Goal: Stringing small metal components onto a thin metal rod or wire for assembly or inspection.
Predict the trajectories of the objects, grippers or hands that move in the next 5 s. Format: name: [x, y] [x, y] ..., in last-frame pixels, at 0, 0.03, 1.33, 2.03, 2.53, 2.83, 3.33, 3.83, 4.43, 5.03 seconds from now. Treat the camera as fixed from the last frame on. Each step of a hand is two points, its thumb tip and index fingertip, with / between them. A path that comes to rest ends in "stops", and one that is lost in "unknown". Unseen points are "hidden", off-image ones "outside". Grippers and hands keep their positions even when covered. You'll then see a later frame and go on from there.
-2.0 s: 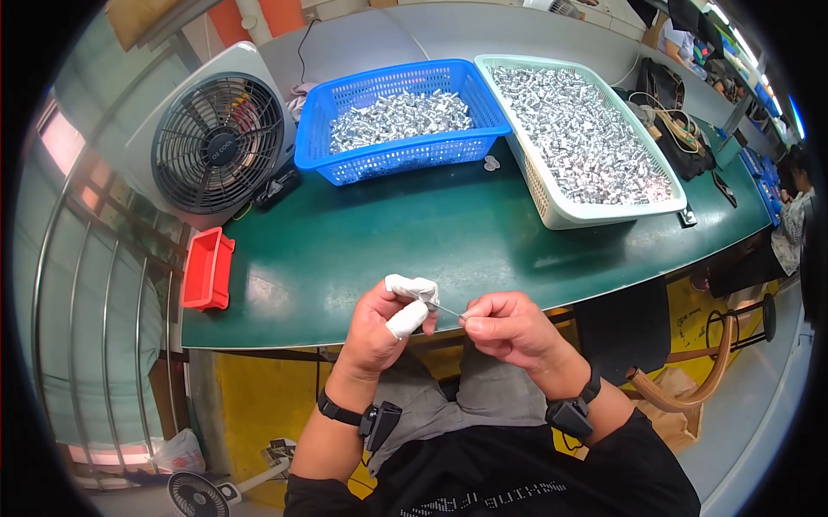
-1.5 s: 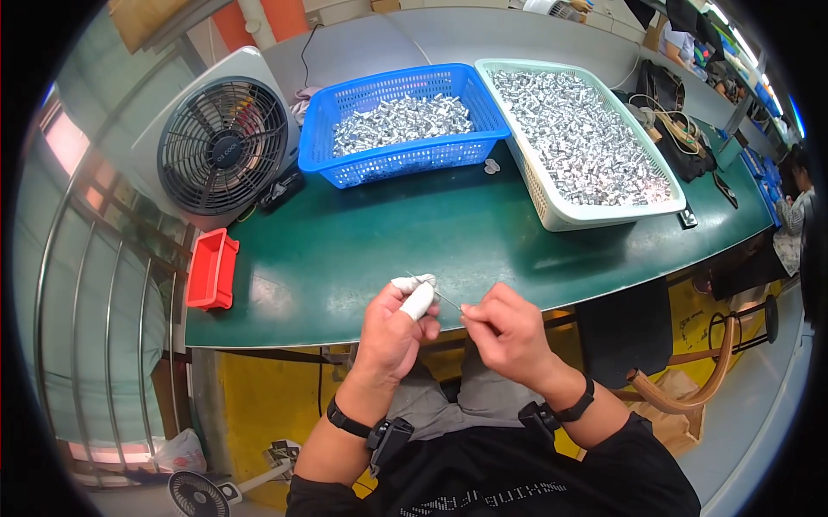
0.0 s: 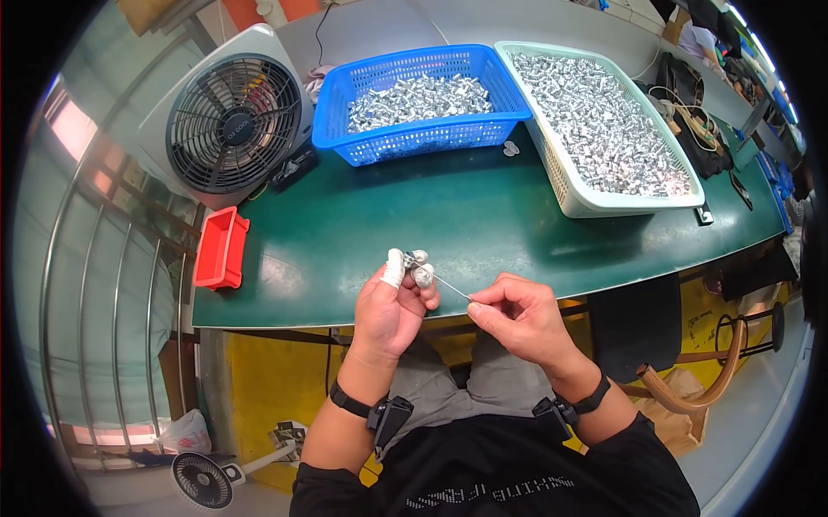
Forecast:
thin metal rod: [448, 284] [448, 285] [456, 311] [468, 316] [461, 294] [454, 281] [435, 288] [443, 287] [452, 292] [449, 291]
small silver metal component: [410, 260] [410, 260] [439, 304] [453, 310] [416, 276] [397, 258] [400, 263] [417, 271] stops
left hand: [391, 256]/[418, 257] [392, 256]/[419, 258] [432, 295]/[429, 298] [447, 301]/[448, 300] [428, 279]/[434, 275] [386, 263]/[396, 248] [386, 263]/[402, 252] [405, 274]/[413, 260] [415, 280]/[421, 266] [413, 281]/[415, 264]
right hand: [474, 313]/[473, 307] [474, 312]/[473, 307] [478, 327]/[480, 327] [487, 333]/[488, 331] [495, 317]/[494, 315] [486, 310]/[486, 306] [467, 312]/[467, 307] [474, 311]/[475, 309] [486, 313]/[483, 313] [480, 311]/[476, 309]

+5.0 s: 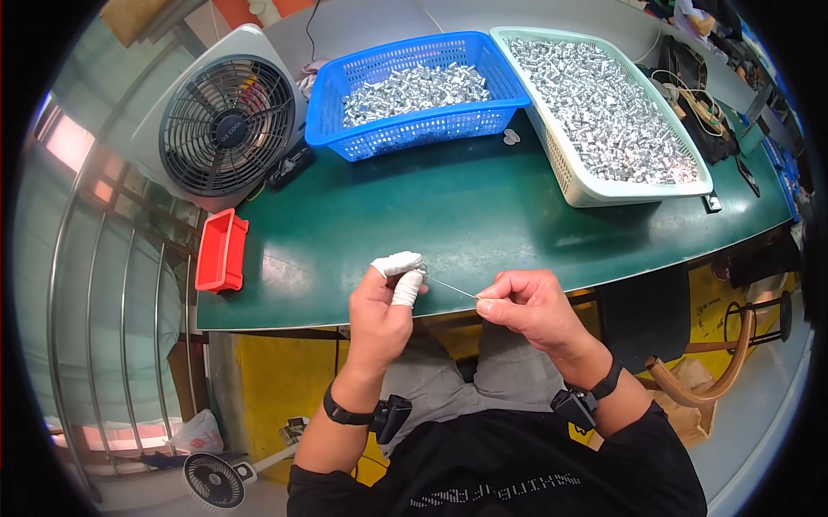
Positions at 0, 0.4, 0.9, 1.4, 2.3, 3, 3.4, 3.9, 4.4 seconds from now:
thin metal rod: [452, 287] [499, 231] [495, 234] [489, 254] [476, 265] [477, 255] [463, 273] [452, 275] [454, 277]
small silver metal component: [422, 270] [375, 251] [361, 250] hidden hidden hidden hidden hidden hidden
small silver metal component: hidden hidden hidden hidden hidden [385, 247] [407, 245] [416, 250] [417, 256]
left hand: [414, 277]/[415, 259] [368, 256]/[366, 242] [354, 257]/[357, 244] [363, 139]/[356, 130] [561, 141]/[555, 124] [374, 254]/[382, 241] [400, 259]/[401, 243] [411, 264]/[404, 245] [409, 266]/[409, 246]
right hand: [483, 306]/[479, 305] [523, 262]/[523, 259] [523, 264]/[524, 260] [520, 267]/[518, 258] [506, 274]/[506, 270] [510, 290]/[505, 279] [498, 302]/[490, 290] [489, 304]/[482, 294] [491, 305]/[485, 297]

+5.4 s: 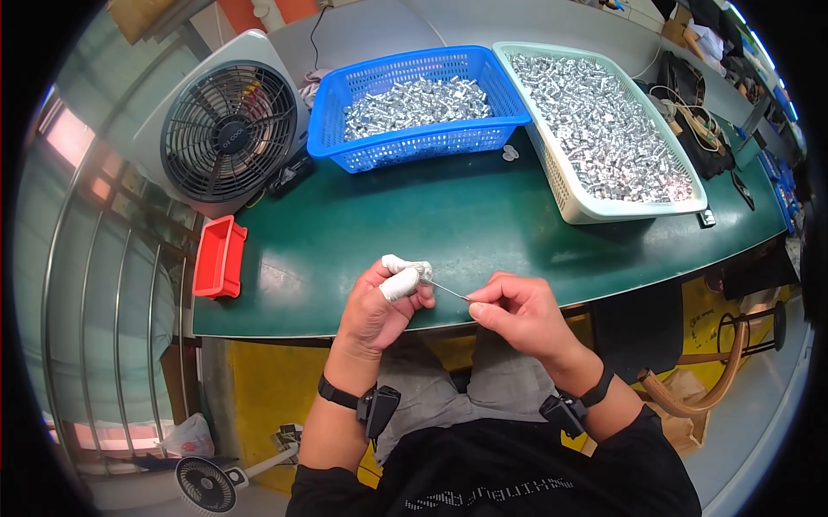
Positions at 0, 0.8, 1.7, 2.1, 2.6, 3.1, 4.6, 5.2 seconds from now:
thin metal rod: [444, 288] [441, 279] [449, 270] [450, 270] [451, 279] [453, 282] [451, 270] [457, 253]
small silver metal component: [422, 278] [421, 269] [412, 248] [409, 249] [415, 258] [420, 263] [430, 259] [437, 243]
left hand: [407, 277]/[413, 270] [404, 271]/[412, 264] [403, 251]/[411, 237] [394, 252]/[405, 238] [403, 261]/[418, 248] [408, 261]/[421, 252] [426, 260]/[436, 250] [387, 244]/[378, 219]
right hand: [475, 315]/[469, 304] [473, 299]/[470, 292] [486, 301]/[480, 299] [487, 300]/[482, 297] [485, 306]/[480, 303] [489, 306]/[484, 303] [486, 296]/[482, 293] [490, 283]/[489, 279]

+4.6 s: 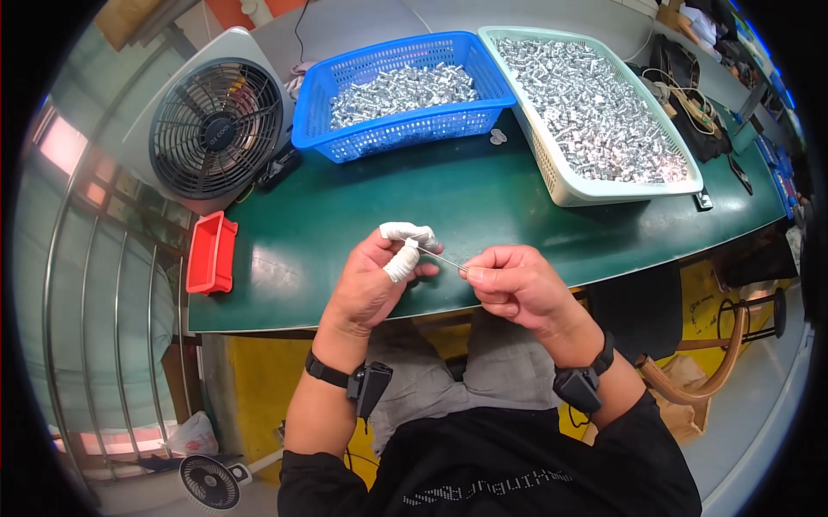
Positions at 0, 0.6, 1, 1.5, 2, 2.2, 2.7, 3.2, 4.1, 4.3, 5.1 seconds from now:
thin metal rod: [437, 256] [444, 239] [440, 251] [438, 256] [441, 261] [443, 265] [446, 259] [436, 255] [441, 266] [451, 261] hidden
small silver metal component: [417, 246] [423, 229] [423, 246] [420, 247] [429, 254] [426, 255] [433, 250] [428, 250] hidden hidden [395, 247]
left hand: [412, 247]/[422, 236] [373, 232]/[364, 207] [375, 240]/[363, 215] [411, 254]/[414, 237] [417, 257]/[421, 248] [422, 260]/[426, 250] [419, 253]/[425, 247] [418, 254]/[426, 245] [372, 230]/[374, 230] [362, 230]/[364, 224] [376, 244]/[406, 244]

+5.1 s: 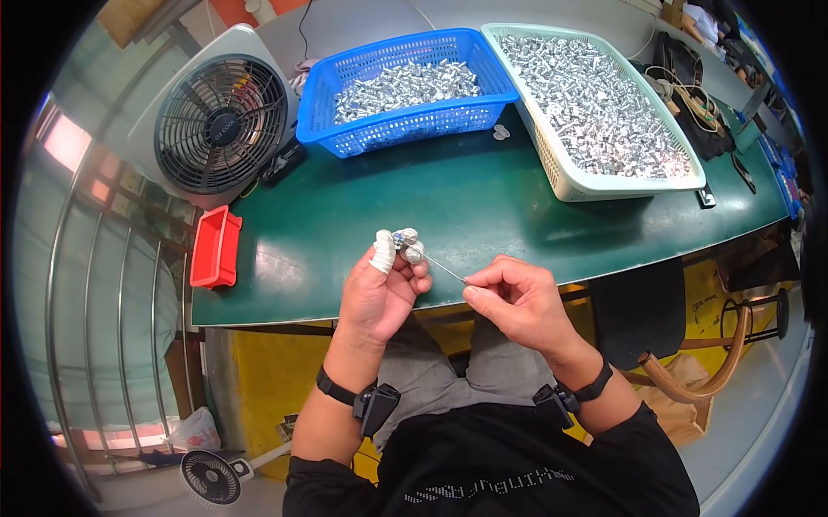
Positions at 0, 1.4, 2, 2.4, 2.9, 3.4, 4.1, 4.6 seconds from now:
thin metal rod: hidden [443, 266] [448, 268] [448, 277] [449, 263] [451, 259] [451, 267] [447, 295]
small silver metal component: [399, 240] hidden hidden [435, 265] hidden hidden hidden [430, 273]
left hand: [380, 238]/[409, 237] [418, 252]/[420, 251] [424, 250]/[419, 252] [435, 261]/[438, 256] [429, 241]/[427, 251] [428, 241]/[428, 251] [431, 254]/[429, 250] [430, 279]/[434, 270]

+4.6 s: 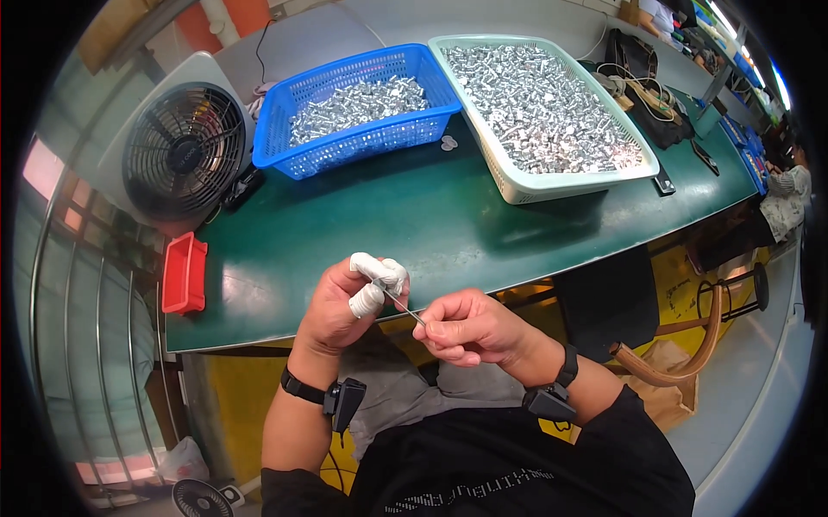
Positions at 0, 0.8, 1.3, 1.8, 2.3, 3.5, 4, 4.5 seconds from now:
thin metal rod: [402, 305] [419, 259] [394, 274] [386, 287] [396, 288] [412, 258] [396, 295] [401, 291]
small silver metal component: [380, 284] [353, 253] [335, 261] [351, 269] [362, 279] hidden [344, 284] [350, 284]
left hand: [381, 290]/[385, 281] [347, 258]/[348, 243] [330, 268]/[334, 250] [340, 275]/[348, 258] [355, 281]/[358, 267] [327, 272]/[329, 261] [336, 289]/[345, 263] [340, 289]/[352, 274]
right hand: [427, 316]/[421, 307] [453, 289]/[448, 281] [440, 300]/[432, 291] [426, 310]/[420, 304] [437, 303]/[431, 299] [449, 281]/[446, 277] [439, 316]/[432, 312] unknown

